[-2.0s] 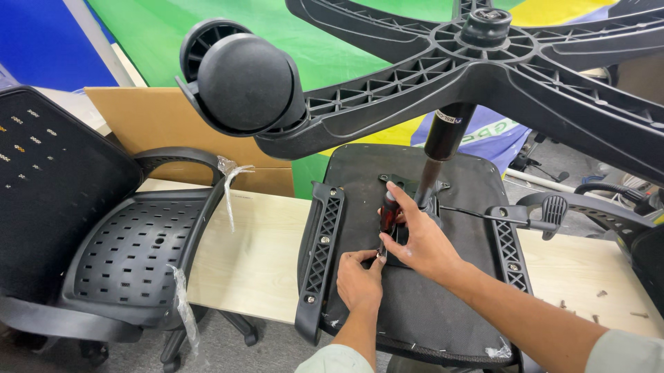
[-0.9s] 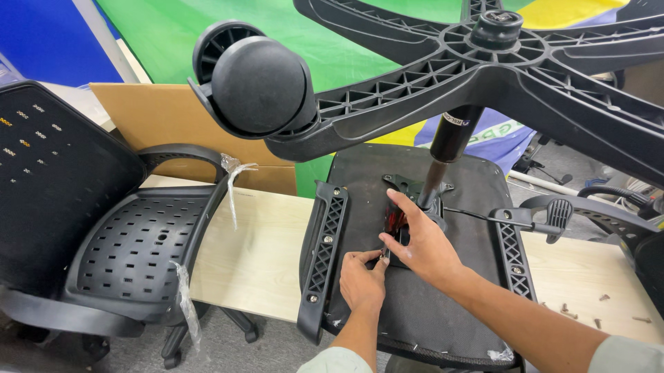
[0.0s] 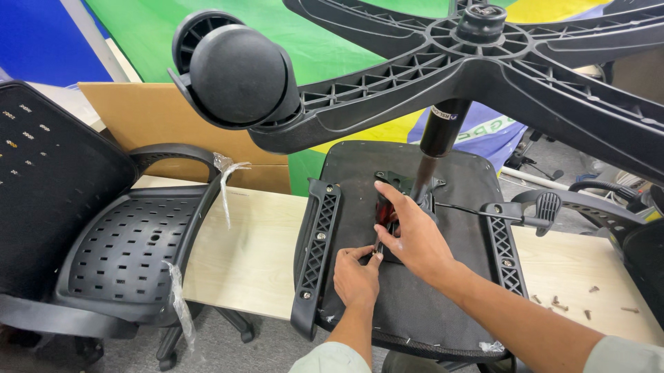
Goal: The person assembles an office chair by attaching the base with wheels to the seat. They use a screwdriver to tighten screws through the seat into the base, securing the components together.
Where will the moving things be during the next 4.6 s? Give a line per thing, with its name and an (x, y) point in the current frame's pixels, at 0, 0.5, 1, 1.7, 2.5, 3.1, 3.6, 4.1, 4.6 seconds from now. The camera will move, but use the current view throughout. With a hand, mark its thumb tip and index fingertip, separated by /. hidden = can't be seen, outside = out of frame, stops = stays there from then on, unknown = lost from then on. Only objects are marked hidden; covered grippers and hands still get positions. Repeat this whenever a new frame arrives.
left hand: (378, 256)/(370, 249) (379, 255)/(371, 249) (380, 253)/(370, 247) (386, 233)/(374, 226) (385, 228)/(372, 217) (384, 228)/(369, 216) (384, 261)/(366, 240) (396, 273)/(367, 244) (397, 270)/(369, 242)
right hand: (377, 232)/(380, 183) (379, 221)/(373, 187) (372, 222)/(372, 189) (374, 235)/(373, 184) (378, 226)/(371, 186) (375, 230)/(367, 187) (379, 241)/(376, 181) (376, 240)/(369, 186) (374, 240)/(369, 188)

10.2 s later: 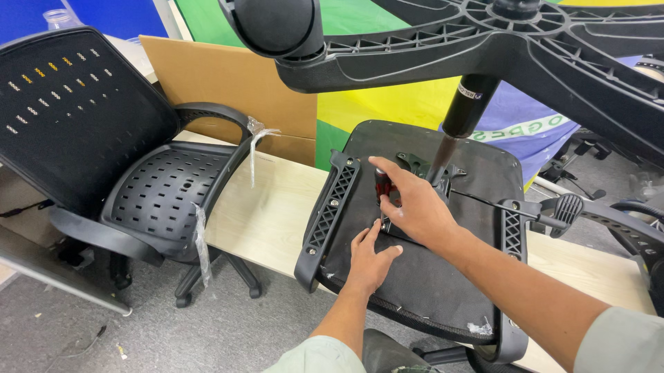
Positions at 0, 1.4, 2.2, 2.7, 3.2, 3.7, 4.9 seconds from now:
right hand: (382, 201)/(374, 157) (391, 183)/(400, 165) (388, 186)/(403, 164) (391, 181)/(414, 179) (392, 204)/(388, 190) (391, 196)/(406, 196) (390, 193)/(387, 174)

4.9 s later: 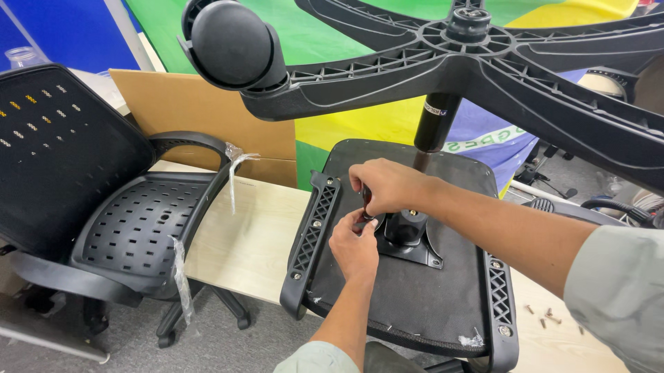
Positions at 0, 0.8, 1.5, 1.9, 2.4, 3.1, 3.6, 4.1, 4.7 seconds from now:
red and black screwdriver: (366, 200) (362, 202) (364, 201) (366, 201) (371, 201) (370, 192) (379, 197) (377, 199) (374, 199)
left hand: (373, 223)/(364, 211) (348, 261)/(302, 248) (348, 263)/(303, 248) (348, 263)/(302, 248) (348, 263)/(301, 248) (350, 264)/(307, 236) (353, 269)/(306, 239) (353, 267)/(304, 232) (353, 266)/(304, 232)
right hand: (369, 211)/(365, 192) (372, 216)/(370, 202) (373, 217)/(370, 200) (376, 217)/(368, 192) (379, 211)/(376, 191) (367, 196)/(362, 172) (383, 212)/(373, 164) (376, 219)/(370, 165) (371, 222)/(373, 165)

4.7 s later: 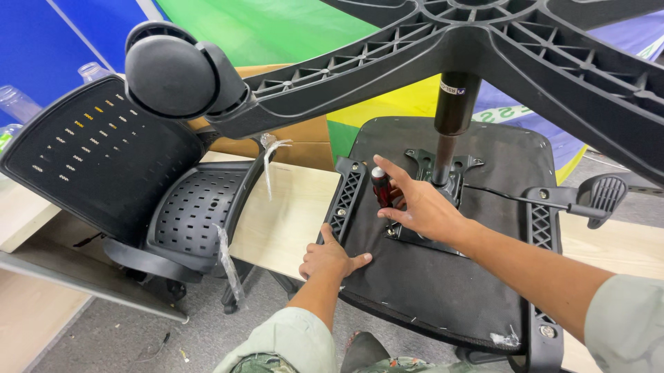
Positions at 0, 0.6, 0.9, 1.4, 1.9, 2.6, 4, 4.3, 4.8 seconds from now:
left hand: (371, 259)/(322, 224) (369, 259)/(321, 227) (369, 258)/(323, 229) (387, 244)/(370, 230) (399, 235)/(391, 236) (389, 235)/(385, 230) (397, 235)/(386, 232) (396, 232)/(387, 235) (394, 230)/(385, 233)
right hand: (381, 217)/(379, 157) (383, 214)/(377, 162) (384, 212)/(379, 160) (389, 211)/(387, 163) (394, 204)/(397, 167) (386, 215)/(384, 168) (387, 209)/(385, 161) stops

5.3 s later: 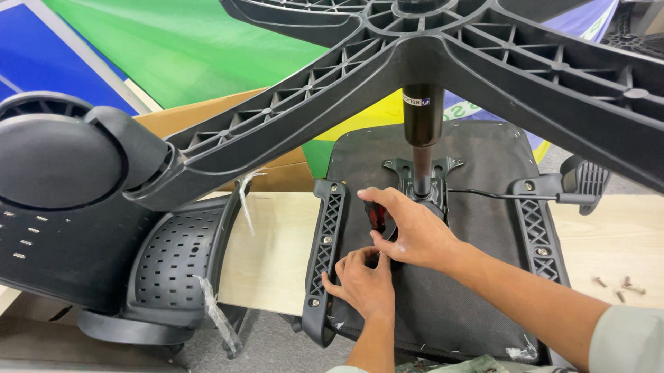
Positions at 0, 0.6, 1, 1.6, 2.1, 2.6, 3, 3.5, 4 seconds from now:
red and black screwdriver: (376, 217) (374, 213) (374, 208) (377, 205) (373, 203) (384, 193) (379, 199) stops
left hand: (386, 253)/(377, 253) (388, 231)/(367, 225) (383, 228)/(369, 220) (390, 224)/(373, 212) (383, 228)/(364, 208) (390, 221)/(374, 205) (388, 221)/(373, 205) (378, 210)/(368, 189) (366, 211)/(362, 191)
right hand: (374, 236)/(364, 192) (373, 238)/(364, 183) (378, 227)/(367, 180) (384, 221)/(370, 174) (382, 218)/(371, 174) (382, 208)/(385, 164) (382, 210)/(379, 182) (392, 186)/(372, 188) (379, 206)/(372, 201)

